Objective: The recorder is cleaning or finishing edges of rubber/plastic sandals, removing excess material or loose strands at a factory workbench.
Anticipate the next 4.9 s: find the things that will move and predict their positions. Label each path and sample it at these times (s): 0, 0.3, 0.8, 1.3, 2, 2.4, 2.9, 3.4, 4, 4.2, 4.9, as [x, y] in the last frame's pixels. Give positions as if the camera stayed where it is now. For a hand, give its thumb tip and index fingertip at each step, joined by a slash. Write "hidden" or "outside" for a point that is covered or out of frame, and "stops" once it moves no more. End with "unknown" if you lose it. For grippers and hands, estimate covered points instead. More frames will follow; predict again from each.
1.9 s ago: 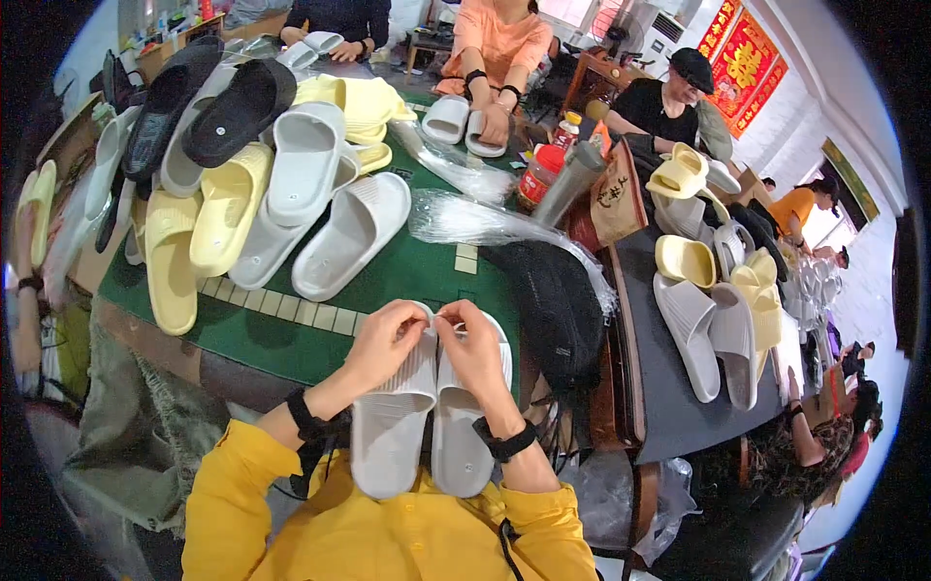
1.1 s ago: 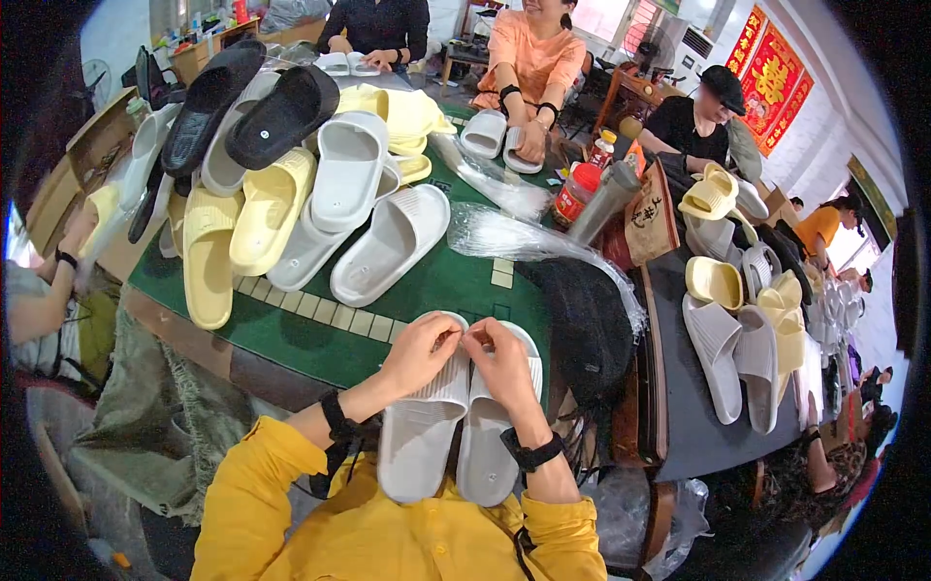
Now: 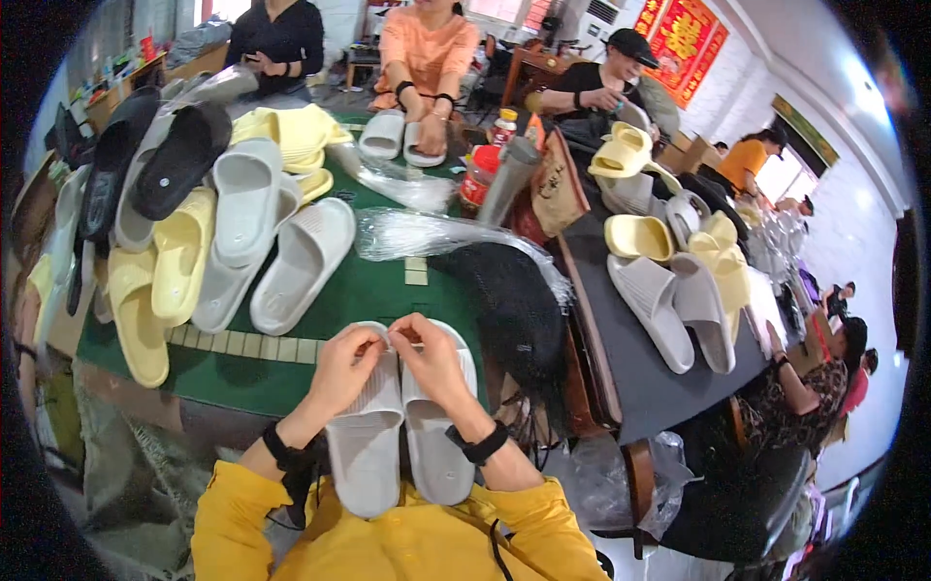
light grey slide sandal: [364, 427] [362, 423] [364, 422] [365, 424] [366, 421] [364, 422] [365, 423] [369, 425] [359, 406] [360, 403] [352, 401]
light grey slide sandal: [438, 421] [432, 415] [438, 407] [438, 407] [438, 407] [438, 407] [438, 407] [438, 407] [438, 407] [438, 406] [430, 404]
light grey slide sandal: [650, 309] [650, 309] [650, 309] [648, 298] [631, 358] [649, 345] [652, 349] [657, 339] [653, 340] [648, 351] [632, 374]
light grey slide sandal: [703, 306] [703, 306] [703, 306] [703, 306] [703, 306] [703, 306] [703, 306] [673, 301] [672, 305] [666, 311] [645, 339]
left hand: [377, 347]/[378, 343] [371, 345]/[372, 343] [373, 346]/[371, 348] [377, 347]/[375, 346] [378, 348]/[376, 347] [377, 348]/[376, 346] [377, 349]/[378, 348] [382, 350]/[384, 345] [392, 454]/[399, 422] [424, 466]/[427, 426] [415, 457]/[405, 412]
right hand: [392, 336]/[395, 331] [395, 328]/[398, 322] [508, 356]/[508, 332] [641, 312]/[640, 302] [656, 372]/[644, 386] [664, 365]/[655, 374] [686, 338]/[688, 335] [681, 335]/[687, 325] [671, 334]/[674, 315] [674, 339]/[676, 325] [668, 366]/[678, 329]

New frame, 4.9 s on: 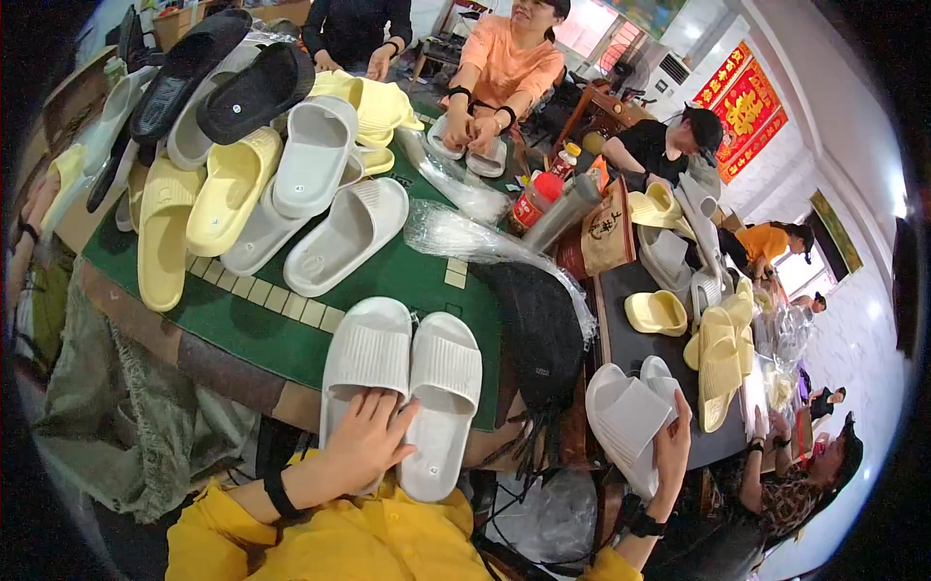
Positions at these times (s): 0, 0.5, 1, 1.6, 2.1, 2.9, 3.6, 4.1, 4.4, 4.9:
light grey slide sandal: [364, 382] [348, 368] [322, 364] [266, 354] [264, 352] [156, 332] [72, 316] [77, 272] [81, 264] [89, 255]
light grey slide sandal: [439, 404] [423, 392] [405, 391] [335, 420] [336, 378] [247, 336] [109, 292] [112, 252] [117, 248] [120, 251]
light grey slide sandal: [628, 423] [627, 418] [605, 414] [390, 375] [400, 351] [390, 357] stops
light grey slide sandal: [663, 389] [664, 388] [664, 388] [431, 308] [457, 337] [461, 344] [463, 343] [462, 340] [469, 346] [471, 359]
left hand: [410, 452]/[414, 406] [401, 429]/[398, 381] [382, 433]/[379, 380] [330, 412]/[317, 366] [330, 410]/[317, 359] [242, 399]/[218, 360] [96, 295]/[87, 284] [99, 243]/[92, 243] [102, 246]/[99, 240] [106, 274]/[102, 253]
right hand: [663, 423]/[680, 392] [660, 424]/[662, 406] [645, 431]/[650, 403] [450, 385]/[443, 344] [434, 397]/[436, 354] [433, 390]/[428, 362] stops

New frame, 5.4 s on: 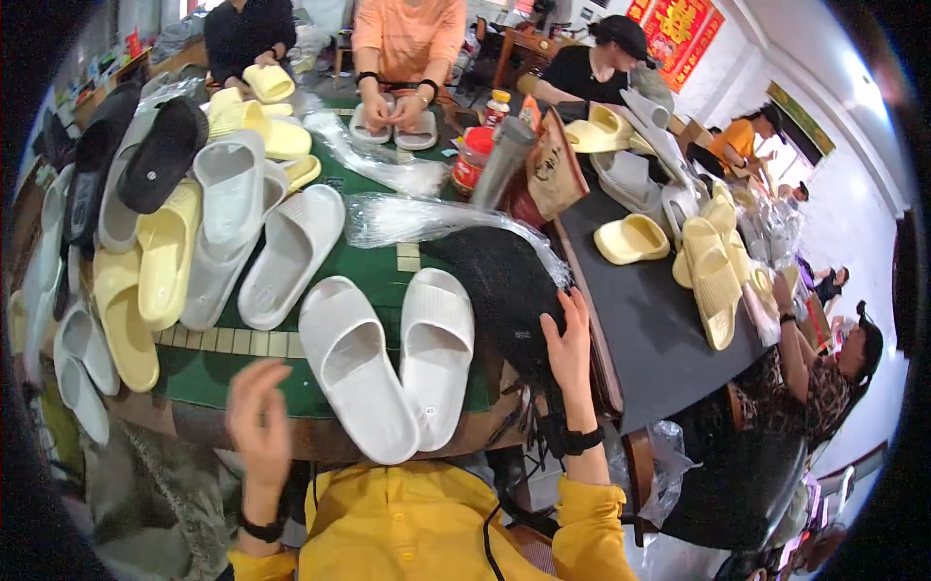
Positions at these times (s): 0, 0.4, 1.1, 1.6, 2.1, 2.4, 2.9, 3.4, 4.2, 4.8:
light grey slide sandal: [356, 369] [341, 356] [371, 350] [367, 384] stops
light grey slide sandal: [436, 356] [429, 356] [443, 354] [444, 392] stops
thin clear plastic tie: hidden hidden hidden hidden [374, 448] [379, 449] [412, 432] [420, 430] [416, 517] [424, 513]
left hand: [273, 400]/[278, 374] [416, 436]/[418, 389] [426, 411]/[426, 362] [422, 456]/[425, 404] [366, 441]/[368, 408] [381, 445]/[390, 434] [386, 450]/[394, 427] [357, 450]/[355, 444] [390, 520]/[381, 519] [397, 512]/[387, 511]
right hand: [545, 314]/[562, 290] [545, 321]/[559, 298] [552, 329]/[557, 312] [514, 376]/[503, 376] [412, 484]/[388, 488] [418, 467]/[394, 470] [457, 450]/[435, 445] [518, 416]/[495, 414] [447, 507]/[429, 495] [461, 510]/[451, 502]

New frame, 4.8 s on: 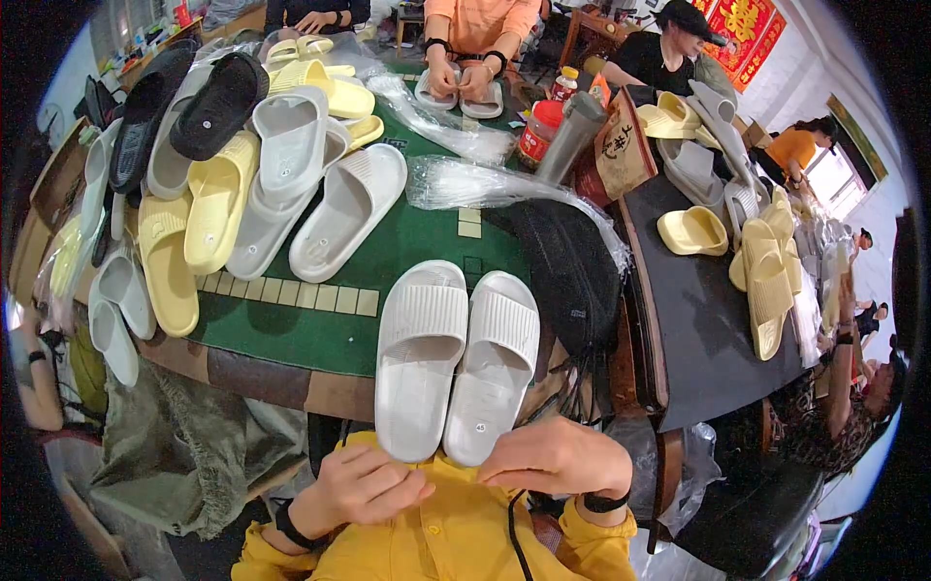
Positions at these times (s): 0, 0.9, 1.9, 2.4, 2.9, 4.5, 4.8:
thin clear plastic tie: [455, 485] [463, 371] [483, 275] [416, 251] [417, 251] [464, 261] [473, 270]
left hand: [427, 481]/[418, 478] [451, 385]/[438, 383] [454, 372]/[442, 372] [454, 372]/[448, 362] [446, 375]/[456, 358] [452, 259]/[456, 265] [461, 270]/[460, 275]
right hand: [495, 487]/[486, 477] [500, 384]/[490, 365] [523, 277]/[521, 267] [454, 277]/[412, 258] [461, 283]/[431, 264] [478, 285]/[476, 276] [487, 276]/[484, 270]

